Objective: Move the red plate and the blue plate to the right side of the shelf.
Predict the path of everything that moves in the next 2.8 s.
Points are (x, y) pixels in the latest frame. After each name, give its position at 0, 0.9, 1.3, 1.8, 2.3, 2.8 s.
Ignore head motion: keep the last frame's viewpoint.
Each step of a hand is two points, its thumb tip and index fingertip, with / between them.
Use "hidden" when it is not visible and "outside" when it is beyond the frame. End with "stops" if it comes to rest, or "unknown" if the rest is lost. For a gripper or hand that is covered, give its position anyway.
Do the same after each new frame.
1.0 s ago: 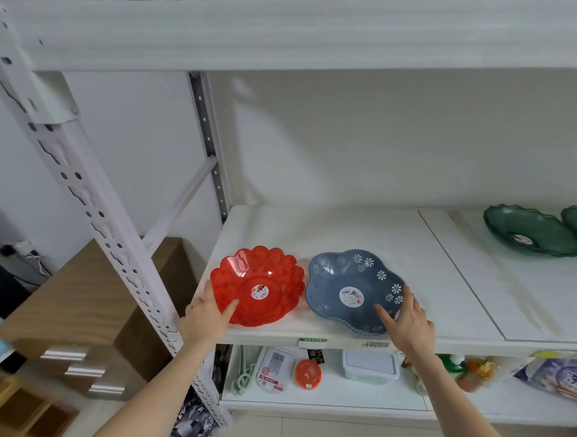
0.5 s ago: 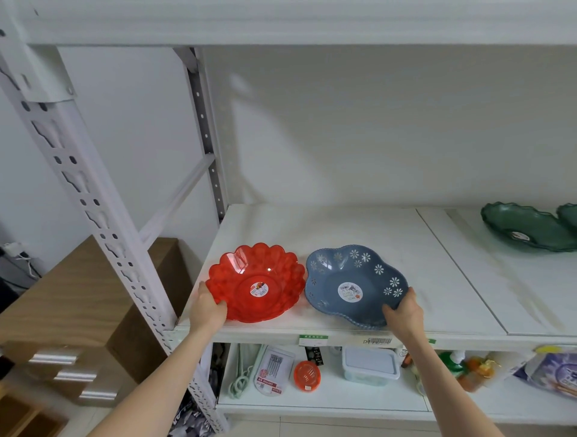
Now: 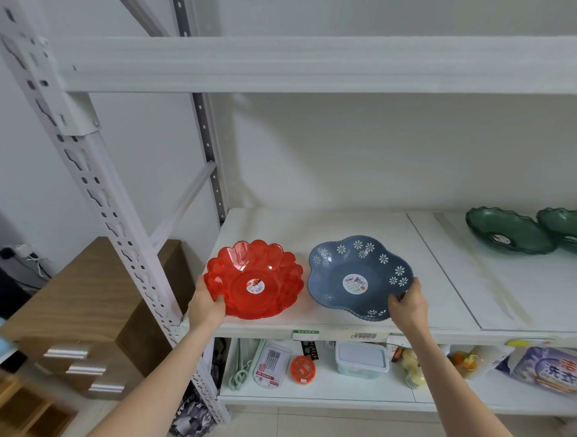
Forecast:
red scalloped plate: (254, 279) (403, 271) (497, 283) outside outside outside
blue plate with white flowers: (359, 278) (529, 276) outside outside outside outside
left hand: (222, 291)/(212, 277) (371, 285)/(351, 263) (471, 296)/(443, 271) outside/(553, 289) (569, 309)/(537, 292) (564, 304)/(533, 288)
right hand: (396, 297)/(402, 283) outside outside outside outside outside

